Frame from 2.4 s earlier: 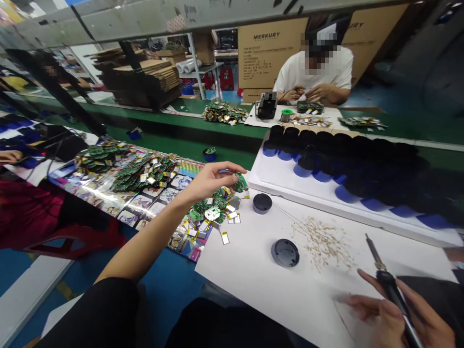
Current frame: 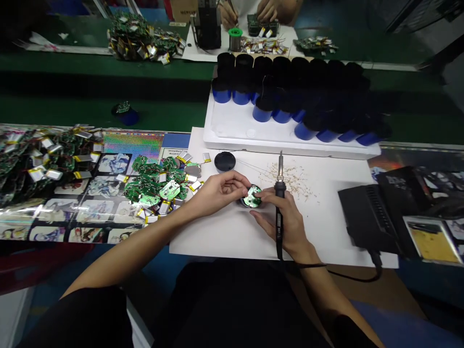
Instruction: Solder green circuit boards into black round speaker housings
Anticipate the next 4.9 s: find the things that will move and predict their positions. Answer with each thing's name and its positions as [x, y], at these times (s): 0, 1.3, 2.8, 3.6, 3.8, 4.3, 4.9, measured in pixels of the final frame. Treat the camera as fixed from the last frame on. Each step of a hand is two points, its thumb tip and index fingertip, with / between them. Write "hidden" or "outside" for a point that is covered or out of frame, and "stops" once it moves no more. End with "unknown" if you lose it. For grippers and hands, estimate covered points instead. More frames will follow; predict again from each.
black soldering iron: [280, 201] [285, 190] [276, 202] [306, 215] [298, 216] stops
left hand: [253, 193]/[249, 189] [256, 198]/[252, 198] [247, 201]/[246, 203] stops
right hand: [254, 211]/[261, 198] [257, 194]/[270, 190] [254, 211]/[256, 200] [302, 215]/[299, 209] [293, 216]/[291, 208] stops

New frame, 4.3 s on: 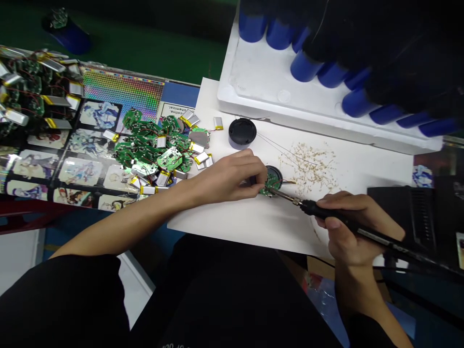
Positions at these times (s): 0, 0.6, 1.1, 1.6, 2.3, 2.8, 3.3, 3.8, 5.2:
black soldering iron: [330, 215] [329, 216] [328, 219] [359, 195] [310, 181] [338, 197] [339, 251] [325, 255] [324, 246]
left hand: [259, 183]/[259, 188] [260, 183]/[259, 189] [260, 183]/[259, 189] [260, 183]/[259, 189] [271, 191]/[269, 190] [268, 186]/[267, 187] [265, 183]/[269, 187] stops
right hand: [321, 213]/[320, 203] [322, 213]/[321, 205] [321, 216]/[320, 207] [357, 209]/[360, 180] [275, 197]/[282, 182] [329, 205]/[323, 182] [327, 241]/[330, 240] [306, 237]/[313, 237] [307, 231]/[310, 234]

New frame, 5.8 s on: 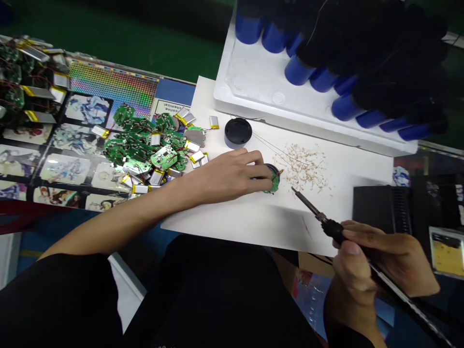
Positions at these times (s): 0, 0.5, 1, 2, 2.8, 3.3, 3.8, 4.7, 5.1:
black soldering iron: [348, 246] [355, 223] [329, 212] [326, 209] [341, 213] [358, 216] [343, 210] [360, 187] [365, 195]
green circuit board with battery: [274, 181] [281, 181] [304, 191] outside hidden hidden hidden hidden hidden
black round speaker housing: [270, 177] [278, 178] [298, 184] outside hidden hidden hidden hidden hidden
green circuit board with battery: hidden hidden hidden hidden hidden [207, 122] [212, 125] [298, 204] [292, 177]
left hand: [261, 182]/[264, 188] [263, 188]/[263, 189] [259, 192]/[258, 184] [164, 40]/[150, 19] [212, 133]/[203, 128] [220, 113]/[207, 117] [209, 120]/[217, 115] [307, 209]/[316, 178] [297, 195]/[289, 174]
right hand: [339, 238]/[339, 239] [352, 214]/[355, 214] [321, 206]/[325, 201] [320, 207]/[322, 200] [330, 205]/[337, 199] [341, 211]/[330, 204] [317, 204]/[319, 198] [299, 190]/[338, 182] [299, 183]/[343, 181]

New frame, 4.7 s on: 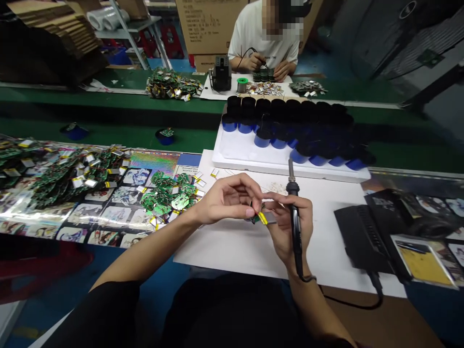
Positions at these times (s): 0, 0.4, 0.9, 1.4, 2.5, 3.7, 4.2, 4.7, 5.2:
black soldering iron: [294, 203] [300, 208] [295, 208] [283, 205] [296, 218] [276, 206] [276, 204] [290, 210] [308, 216]
black round speaker housing: [252, 217] [252, 217] [252, 217] [252, 217] [251, 209] stops
green circuit board with battery: [257, 217] [260, 203] [248, 193] [252, 194] [270, 212] [251, 214] [249, 213] [253, 210] [253, 210]
left hand: [254, 215]/[258, 199] [265, 214]/[261, 202] [260, 196]/[251, 184] [262, 196]/[246, 191] [258, 207]/[255, 200] [253, 212]/[251, 211] [253, 209]/[250, 209] [248, 212]/[248, 215] [246, 212]/[247, 215]
right hand: [264, 210]/[281, 202] [267, 207]/[282, 201] [257, 209]/[277, 199] [249, 210]/[265, 197] [268, 224]/[278, 210] [255, 211]/[260, 203] [255, 209]/[262, 201] [277, 213]/[277, 202] [307, 214]/[304, 208]

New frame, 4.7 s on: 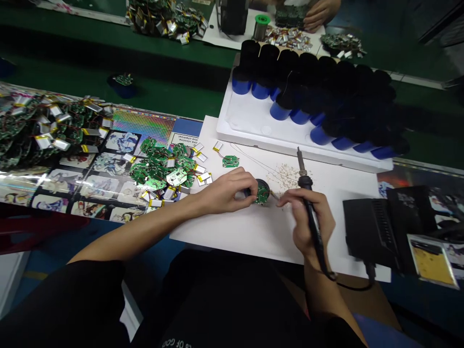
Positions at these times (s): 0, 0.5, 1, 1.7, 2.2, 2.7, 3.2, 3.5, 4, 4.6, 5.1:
black soldering iron: [308, 199] [329, 208] [310, 215] [309, 215] [309, 216] [318, 198] [287, 198] [286, 195] [319, 210] [312, 237] [309, 237]
right hand: [291, 201]/[293, 189] [329, 207]/[324, 199] [304, 215]/[300, 208] [303, 214]/[298, 207] [303, 215]/[300, 208] [316, 203]/[313, 187] [264, 204]/[268, 195] [267, 202]/[269, 193] [319, 216]/[322, 197] [304, 229]/[307, 228] [301, 229]/[303, 227]

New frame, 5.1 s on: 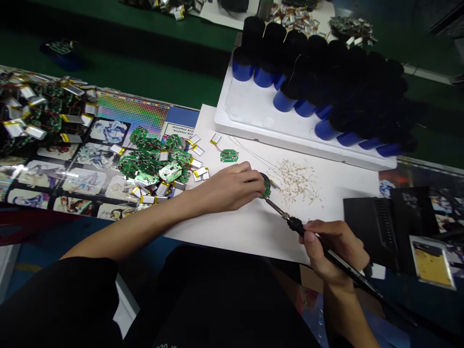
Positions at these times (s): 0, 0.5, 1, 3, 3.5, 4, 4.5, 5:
black soldering iron: [310, 238] [308, 239] [325, 241] [320, 218] [320, 218] [325, 219] [321, 215] [319, 212]
black round speaker housing: [262, 185] [262, 185] [262, 185] [256, 185] [256, 185] [256, 185] [221, 130] [184, 56]
green circuit board with battery: [265, 189] [266, 188] [266, 188] [260, 189] [260, 189] [260, 189] [226, 133] [206, 97]
right hand: [302, 229]/[304, 228] [298, 232]/[300, 232] [319, 234]/[322, 234] [314, 212]/[315, 208] [315, 212]/[315, 208] [319, 213]/[320, 209] [319, 213]/[319, 208] [317, 213]/[316, 207]

